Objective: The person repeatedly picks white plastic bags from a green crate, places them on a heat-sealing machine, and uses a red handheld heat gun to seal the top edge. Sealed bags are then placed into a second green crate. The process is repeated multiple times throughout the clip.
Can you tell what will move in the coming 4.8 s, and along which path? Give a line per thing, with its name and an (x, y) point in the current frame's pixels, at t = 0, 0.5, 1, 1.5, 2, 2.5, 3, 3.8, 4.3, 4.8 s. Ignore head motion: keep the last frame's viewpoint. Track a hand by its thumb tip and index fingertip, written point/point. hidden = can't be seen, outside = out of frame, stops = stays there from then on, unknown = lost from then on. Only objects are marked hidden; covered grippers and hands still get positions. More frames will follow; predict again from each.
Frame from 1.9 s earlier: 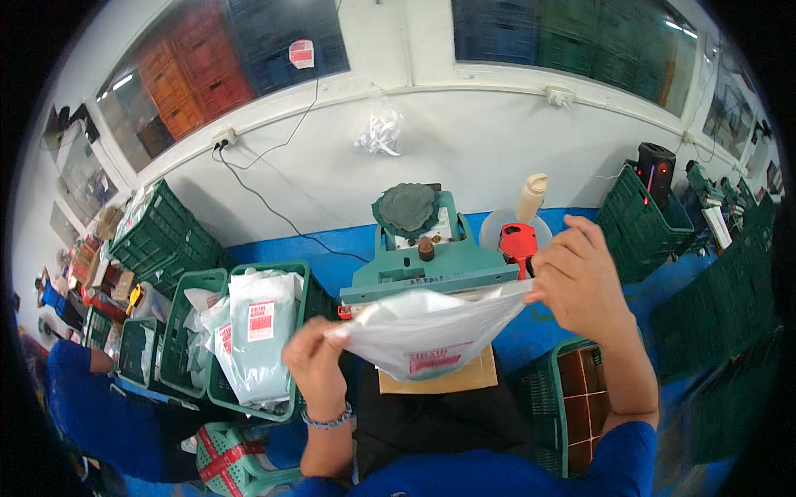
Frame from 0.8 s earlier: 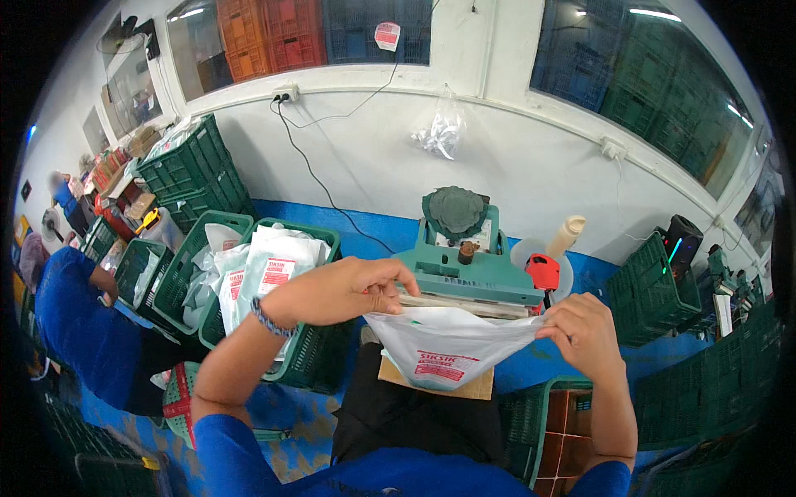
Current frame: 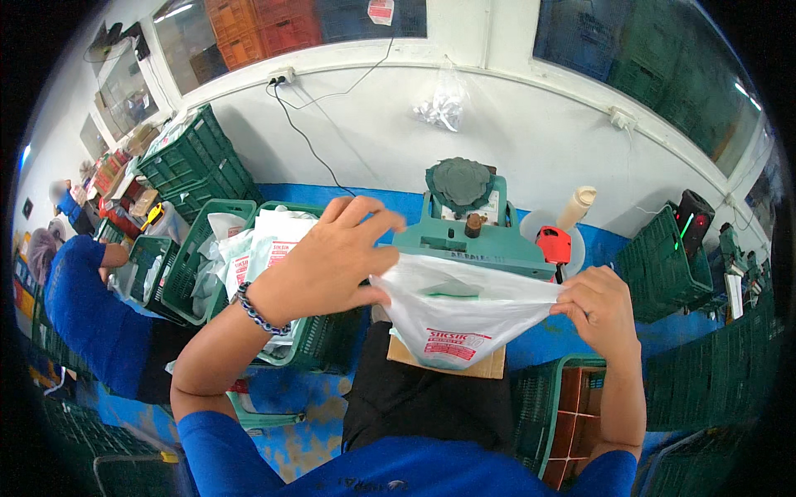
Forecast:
white plastic bag with red label: (458, 316) (461, 321) (461, 315) (469, 298) (471, 297) (473, 284) (459, 318) (463, 321) (458, 329) (457, 332)
left hand: (388, 298)/(377, 270) (375, 285)/(371, 283) (383, 278)/(378, 276) (395, 241)/(401, 239) (424, 277)/(426, 263) (416, 289)/(416, 286) (413, 315)/(409, 318) (413, 287)/(415, 288) (408, 288)/(407, 294) (407, 280)/(408, 285)
right hand: (555, 310)/(569, 303) (551, 307)/(571, 300) (559, 303)/(567, 302) (561, 279)/(574, 257) (549, 289)/(551, 275) (543, 303)/(539, 296) (506, 322)/(501, 327) (517, 304)/(513, 304) (513, 299)/(512, 304) (513, 294)/(511, 298)

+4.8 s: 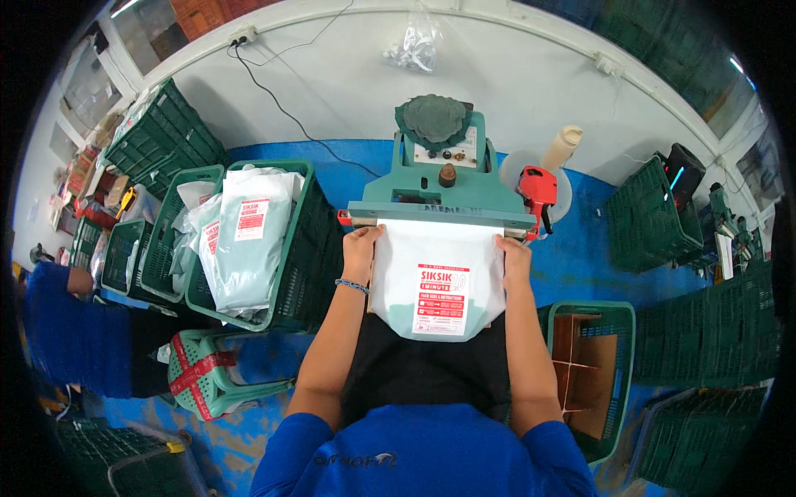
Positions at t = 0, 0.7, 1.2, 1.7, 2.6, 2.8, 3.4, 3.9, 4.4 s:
white plastic bag with red label: (439, 280) (442, 265) (438, 262) (440, 272) (440, 271) (442, 273) (442, 297) (438, 283) (435, 279)
red handheld label gun: (537, 189) (537, 189) (537, 186) (557, 195) (498, 338) (569, 289) (540, 192) stops
left hand: (382, 226)/(384, 231) (378, 250)/(380, 246) (376, 244)/(376, 248) (379, 257)/(383, 253) (378, 251)/(389, 252) (378, 259)/(384, 255) (416, 337)/(400, 300) (417, 328)/(403, 298) (419, 326)/(407, 299)
right hand: (498, 237)/(495, 241) (506, 259)/(503, 259) (536, 224)/(556, 220) (547, 241)/(556, 231) (492, 387)/(503, 364) (540, 338)/(547, 323) (532, 218)/(554, 213) (467, 306)/(505, 283) (462, 301)/(479, 284)

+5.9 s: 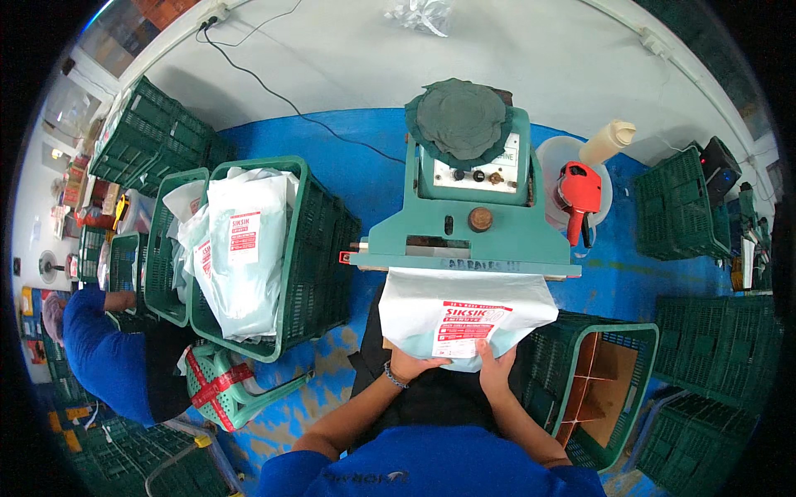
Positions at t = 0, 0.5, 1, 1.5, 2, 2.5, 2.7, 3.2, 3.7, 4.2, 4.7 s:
white plastic bag with red label: (464, 317) (464, 316) (467, 319) (465, 321) (461, 308) (449, 296) (448, 292) (454, 297) (463, 314) stops
left hand: (449, 363)/(433, 323) (449, 363)/(435, 323) (451, 368)/(436, 323) (438, 367)/(423, 327) (436, 346)/(422, 317) (427, 333)/(409, 304) (426, 331)/(410, 305) (431, 340)/(416, 310) (381, 320)/(393, 302) (381, 253)/(387, 241) (394, 357)/(398, 354)
right hand: (480, 342)/(501, 319) (478, 342)/(503, 320) (477, 344)/(504, 322) (478, 353)/(502, 329) (541, 342)/(545, 339) (529, 343)/(537, 339) (542, 324)/(541, 319) (547, 249)/(536, 252) (533, 309)/(528, 302) (536, 305)/(528, 296) (542, 335)/(537, 328)

